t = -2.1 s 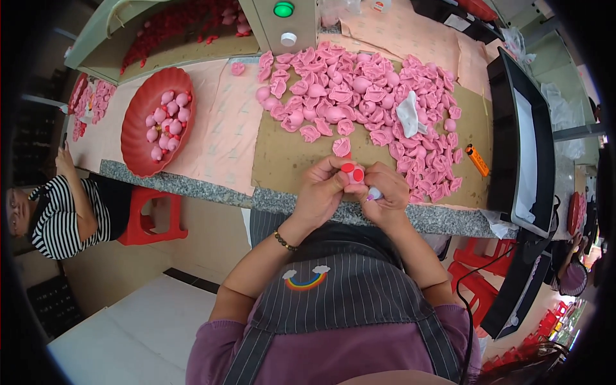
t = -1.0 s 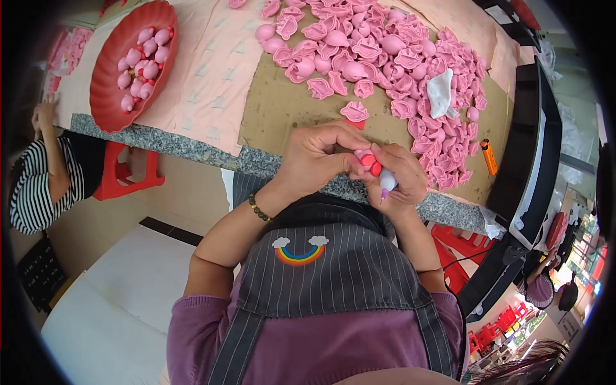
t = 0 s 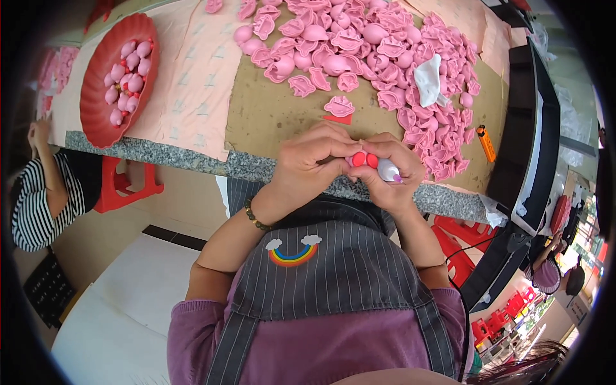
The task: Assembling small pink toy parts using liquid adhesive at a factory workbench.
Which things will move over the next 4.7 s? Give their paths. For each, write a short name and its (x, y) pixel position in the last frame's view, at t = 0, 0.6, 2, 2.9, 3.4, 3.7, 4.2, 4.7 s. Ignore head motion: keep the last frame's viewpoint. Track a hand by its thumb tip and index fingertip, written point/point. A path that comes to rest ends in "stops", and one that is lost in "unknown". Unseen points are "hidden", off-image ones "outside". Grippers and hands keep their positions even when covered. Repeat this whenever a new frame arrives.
small glue bottle with purple nozzle: (388, 170) (386, 167) (390, 151) (373, 161) (375, 158) (365, 159) (372, 141) (290, 142)
round pink toy with red feet: (362, 159) (355, 139) (349, 149) (347, 143) (351, 142) (337, 142) (267, 92) (121, 81)
left hand: (349, 161)/(355, 150) (344, 141)/(348, 126) (342, 154)/(354, 136) (346, 154)/(350, 132) (347, 144)/(353, 130) (336, 146)/(342, 132) (262, 106)/(262, 86) (114, 84)/(102, 76)
right hand: (350, 169)/(363, 147) (362, 165)/(365, 133) (359, 152)/(357, 144) (337, 161)/(353, 133) (342, 153)/(356, 129) (336, 155)/(346, 133) (347, 139)/(337, 125) (265, 158)/(258, 150)

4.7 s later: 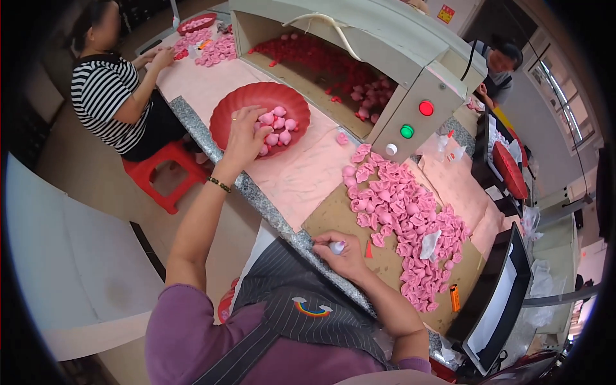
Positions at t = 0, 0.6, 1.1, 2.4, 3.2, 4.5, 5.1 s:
small glue bottle with purple nozzle: (337, 247) (341, 254) (337, 254) (353, 255) (407, 307) (421, 265) (397, 289)
round pink toy with red feet: (258, 124) (245, 123) (245, 123) (245, 123) hidden hidden hidden
pink toy half shell: hidden hidden hidden (338, 217) (344, 230) (372, 260) (372, 259)
crumpled white tissue: (429, 245) (429, 245) (429, 245) (429, 245) (429, 245) (431, 242) (449, 252)
left hand: (264, 126)/(264, 111) (348, 142)/(353, 128) (340, 152)/(348, 144) (334, 208)/(340, 193) (341, 214)/(353, 207) (370, 263)/(383, 248) (367, 259)/(380, 247)
right hand: (316, 248)/(314, 241) (320, 253)/(320, 245) (317, 255)/(317, 247) (337, 251)/(336, 244) (406, 294)/(418, 285) (423, 264)/(429, 249) (376, 289)/(389, 275)

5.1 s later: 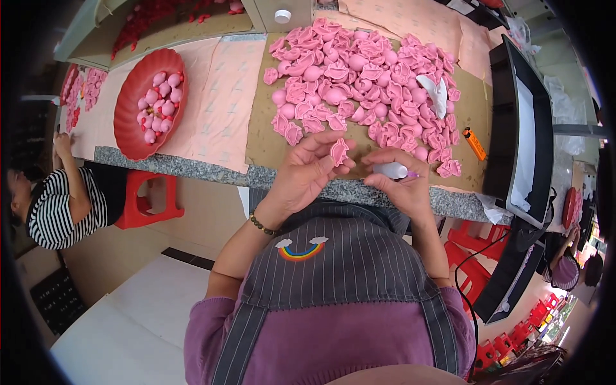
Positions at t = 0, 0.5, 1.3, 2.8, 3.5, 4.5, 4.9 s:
small glue bottle with purple nozzle: (392, 170) (384, 160) (379, 160) (381, 138) (393, 151) (372, 164) (380, 167)
pink toy half shell: (339, 152) (311, 152) hidden hidden hidden (317, 156) (326, 151)
handful of red toy feet: hidden hidden hidden (325, 151) (348, 132) (337, 123) (337, 123)
left hand: (332, 156)/(341, 132) (307, 157)/(312, 135) (207, 2)/(195, 6) (332, 153)/(315, 158) (343, 139)/(353, 121) (309, 158)/(316, 139) (317, 149)/(327, 131)
right hand: (366, 182)/(372, 159) (361, 162)/(364, 147) (355, 162)/(359, 141) (354, 142)/(354, 126) (368, 148)/(382, 128) (362, 159)/(361, 146) (356, 167)/(358, 159)

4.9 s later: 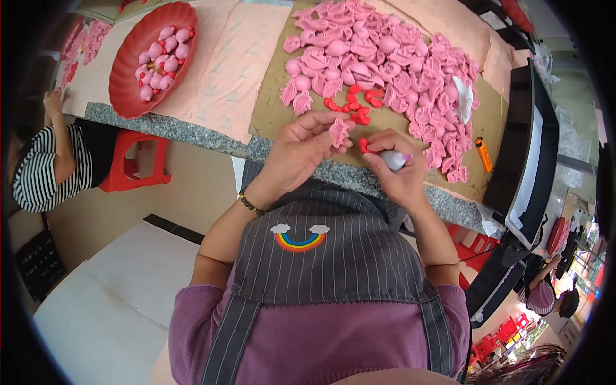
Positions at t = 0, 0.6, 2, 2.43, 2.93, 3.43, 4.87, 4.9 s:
pink toy half shell: (339, 133) (354, 135) (359, 146) (359, 145) (362, 150) (348, 147) (354, 142) (354, 142)
red toy feet piece: (364, 145) (359, 150) (347, 146) (348, 143) (350, 145) (336, 141) (343, 143) (343, 143)
left hand: (330, 130)/(343, 112) (345, 134)/(355, 120) (351, 155)/(350, 117) (351, 154)/(349, 117) (356, 157)/(357, 113) (342, 150)/(347, 123) (342, 150)/(353, 131) (342, 150)/(353, 131)
right hand: (367, 155)/(372, 147) (367, 153)/(374, 148) (363, 150)/(360, 138) (363, 150)/(363, 137) (364, 158)/(365, 143) (368, 161)/(371, 141) (381, 171)/(404, 153) (379, 170)/(403, 152)

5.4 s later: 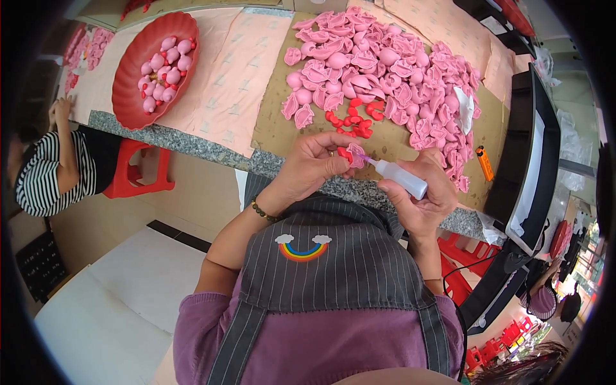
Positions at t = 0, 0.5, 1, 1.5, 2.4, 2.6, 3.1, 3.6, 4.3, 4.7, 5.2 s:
pink toy half shell: (355, 156) (355, 156) (355, 156) (353, 152) (351, 145) stops
left hand: (345, 162)/(356, 143) (345, 163)/(356, 144) (344, 164)/(356, 143) (345, 163)/(355, 137) (343, 156)/(349, 129) (343, 156)/(349, 130) unknown

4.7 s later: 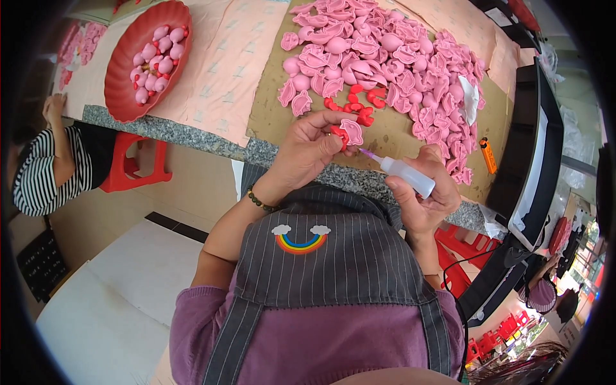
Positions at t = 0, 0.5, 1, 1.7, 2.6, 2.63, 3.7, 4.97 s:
small glue bottle with purple nozzle: (409, 176) (406, 176) (415, 168) (411, 168) (417, 168) (420, 167) (406, 123) (486, 93)
pink toy half shell: (352, 132) (353, 134) (356, 141) (357, 143) (357, 143) (356, 142) (333, 135) (334, 138)
red toy feet piece: (340, 135) (341, 136) (344, 140) (346, 141) (347, 142) (345, 142) (320, 137) (321, 140)
left hand: (337, 139)/(352, 115) (340, 141)/(352, 117) (340, 143)/(359, 124) (343, 145)/(361, 127) (345, 148)/(361, 128) (346, 149)/(361, 128) (308, 140)/(332, 126) (316, 142)/(333, 124)
right hand: (387, 178)/(406, 164) (384, 178)/(404, 165) (397, 168)/(412, 156) (389, 171)/(408, 157) (396, 174)/(414, 156) (402, 175)/(417, 155) (384, 115)/(385, 102) (480, 92)/(479, 84)

